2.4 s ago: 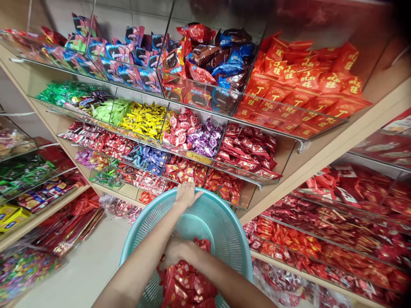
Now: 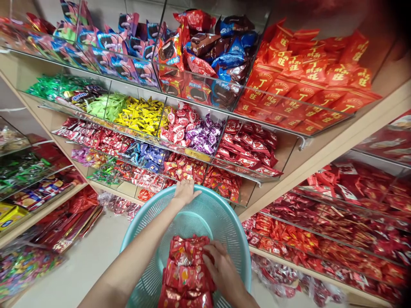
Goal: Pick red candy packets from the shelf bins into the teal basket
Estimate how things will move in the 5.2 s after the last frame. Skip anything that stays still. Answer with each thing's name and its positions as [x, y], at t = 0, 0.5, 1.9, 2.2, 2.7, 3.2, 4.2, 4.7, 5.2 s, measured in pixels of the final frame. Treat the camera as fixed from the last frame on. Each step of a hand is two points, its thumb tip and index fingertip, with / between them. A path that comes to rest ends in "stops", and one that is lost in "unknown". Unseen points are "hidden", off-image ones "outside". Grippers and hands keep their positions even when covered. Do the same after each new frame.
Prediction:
red candy packet: [193, 253] [184, 252] [177, 250] [180, 253] [184, 253] stops
red candy packet: hidden hidden hidden hidden hidden hidden [223, 183] [217, 208] [203, 278]
right hand: [205, 255]/[200, 251] [185, 242]/[180, 244] [185, 240]/[176, 240] [187, 247]/[180, 250] [187, 242]/[183, 244] [208, 181]/[212, 180] [222, 179]/[223, 186] [226, 211]/[224, 217] [213, 271]/[208, 281]

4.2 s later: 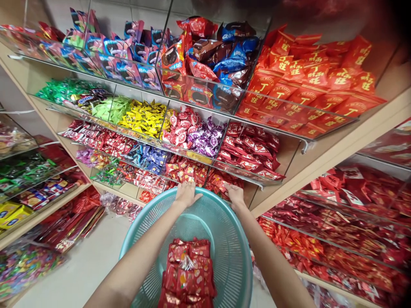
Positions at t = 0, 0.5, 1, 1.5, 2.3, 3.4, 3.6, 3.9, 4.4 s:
red candy packet: [224, 186] [218, 211] [203, 283] [210, 294] [185, 244] [180, 252] [180, 253] [181, 255] hidden
right hand: [224, 182]/[225, 188] [227, 214]/[225, 221] [213, 275]/[208, 286] [213, 286]/[213, 295] [189, 244]/[190, 245] [187, 249]/[187, 254] [192, 251]/[193, 256] [193, 255]/[194, 249] unknown

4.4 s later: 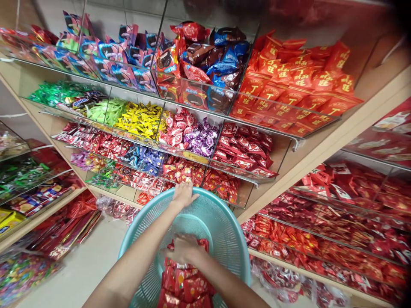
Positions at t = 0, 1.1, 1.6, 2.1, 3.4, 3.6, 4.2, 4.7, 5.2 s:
teal plastic basket: [184, 261] [183, 255] [182, 248] [182, 247] [183, 252] [182, 252] [182, 253] [183, 253] [183, 256]

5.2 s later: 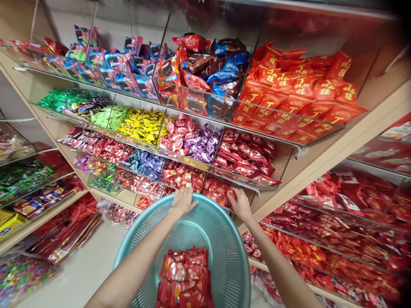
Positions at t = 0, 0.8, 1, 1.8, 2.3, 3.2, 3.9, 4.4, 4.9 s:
red candy packet: [230, 196] [172, 291] [173, 293] [190, 258] [188, 268] [192, 270] stops
right hand: [230, 194]/[230, 188] outside outside [190, 266]/[187, 246] [188, 269]/[182, 263] [221, 198]/[217, 192] [216, 190]/[220, 192] [209, 189]/[213, 192] unknown

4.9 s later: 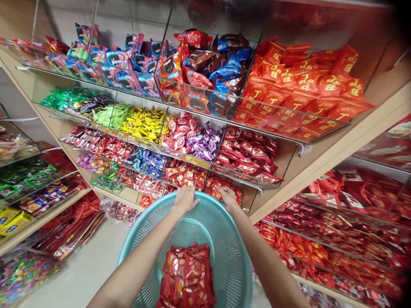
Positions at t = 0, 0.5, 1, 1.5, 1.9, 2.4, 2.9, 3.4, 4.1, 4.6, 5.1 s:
red candy packet: hidden [215, 222] [177, 295] [179, 285] [180, 265] [178, 266] [181, 273] stops

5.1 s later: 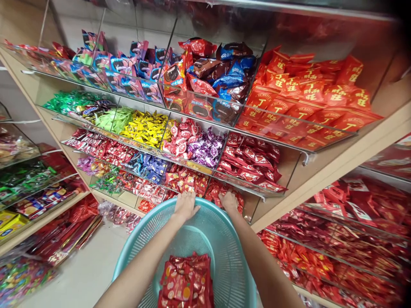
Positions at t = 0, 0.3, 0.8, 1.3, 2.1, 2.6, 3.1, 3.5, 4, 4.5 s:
teal plastic basket: [184, 271] [184, 274] [185, 277] [184, 279] [184, 280] [184, 279] [184, 279] [184, 278] [184, 278] [183, 274]
red candy packet: hidden [222, 200] [212, 232] [198, 281] [196, 292] [196, 274] [191, 280] [190, 281] [195, 284] [195, 284]
right hand: [220, 194]/[227, 192] [222, 195]/[230, 190] [211, 241]/[210, 212] [206, 301]/[192, 260] outside/[189, 271] [195, 285]/[189, 259] [188, 290]/[186, 280] [190, 290]/[186, 271] [222, 222]/[218, 216] [222, 207]/[221, 198]

